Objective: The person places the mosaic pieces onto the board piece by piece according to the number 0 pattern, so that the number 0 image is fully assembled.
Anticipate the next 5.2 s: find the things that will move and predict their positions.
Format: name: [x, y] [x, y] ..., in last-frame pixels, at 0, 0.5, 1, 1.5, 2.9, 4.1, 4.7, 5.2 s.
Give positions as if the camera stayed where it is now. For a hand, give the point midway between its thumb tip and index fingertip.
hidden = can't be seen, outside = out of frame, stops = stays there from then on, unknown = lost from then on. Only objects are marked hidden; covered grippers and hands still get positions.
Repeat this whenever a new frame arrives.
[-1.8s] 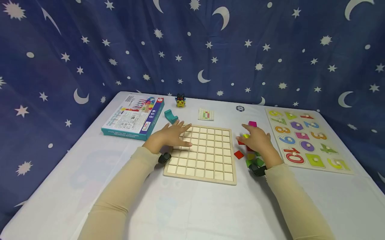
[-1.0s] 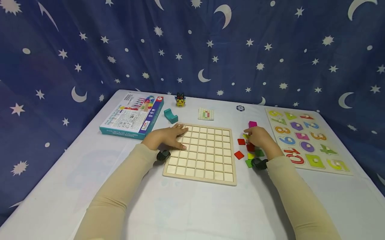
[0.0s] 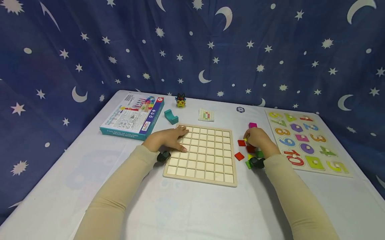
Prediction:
yellow mosaic piece: [246, 140] [248, 142] [241, 134] [229, 132] [197, 135] stops
right hand: [245, 141] [245, 142] [238, 134] [227, 131] [196, 133] [197, 133] [225, 131] [252, 135]

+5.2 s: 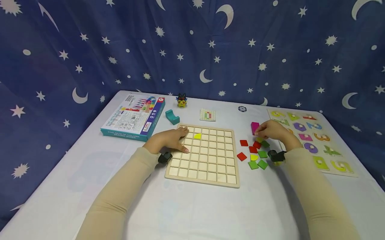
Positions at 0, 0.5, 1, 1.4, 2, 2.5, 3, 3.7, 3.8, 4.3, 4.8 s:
yellow mosaic piece: [259, 140] [259, 140] [259, 140] [257, 140] [255, 139] [244, 137] [231, 137] [211, 138] stops
right hand: [254, 135] [260, 139] [258, 141] [256, 142] [254, 140] [244, 136] [230, 135] [211, 136] stops

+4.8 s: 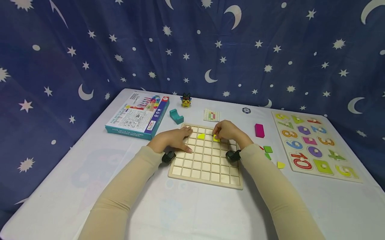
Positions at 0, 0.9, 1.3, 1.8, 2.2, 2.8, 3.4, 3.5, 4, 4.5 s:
red square tile: [247, 145] [247, 145] [247, 145] [247, 145] [247, 144] [248, 144] [247, 144] [246, 142] [231, 138] [215, 138]
right hand: [214, 137] [220, 135] [233, 137] [246, 143] [246, 144] [245, 146] [246, 143] [245, 141] [230, 136] [214, 135]

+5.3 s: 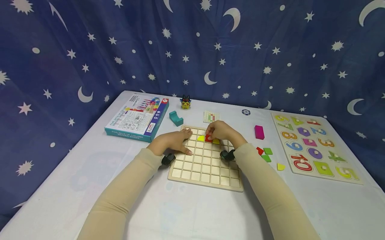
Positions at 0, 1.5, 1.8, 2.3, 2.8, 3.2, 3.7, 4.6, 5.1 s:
red square tile: [260, 151] [260, 151] [260, 151] [259, 151] [258, 149] [256, 147] [246, 143] [217, 144] [216, 146]
right hand: [207, 138] [231, 141] [242, 146] [256, 148] [256, 150] [255, 145] [245, 141] [215, 142] [214, 145]

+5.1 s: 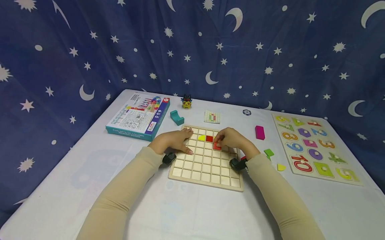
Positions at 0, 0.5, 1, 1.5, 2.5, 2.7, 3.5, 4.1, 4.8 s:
red square tile: [255, 155] [255, 155] [255, 155] [255, 155] [253, 156] [251, 152] [225, 149] [217, 153] [217, 154]
right hand: [215, 144] [216, 145] [232, 145] [250, 151] [253, 152] [250, 149] [224, 146] [215, 150] [215, 151]

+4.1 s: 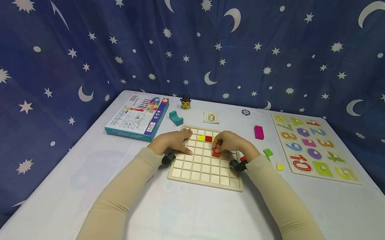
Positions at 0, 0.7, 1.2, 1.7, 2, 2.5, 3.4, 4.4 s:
red square tile: [245, 160] [245, 160] [245, 160] [245, 160] [244, 160] [245, 159] [244, 152] [222, 156]
right hand: [214, 150] [214, 151] [228, 151] [238, 155] [243, 160] [243, 160] [244, 153] [221, 154]

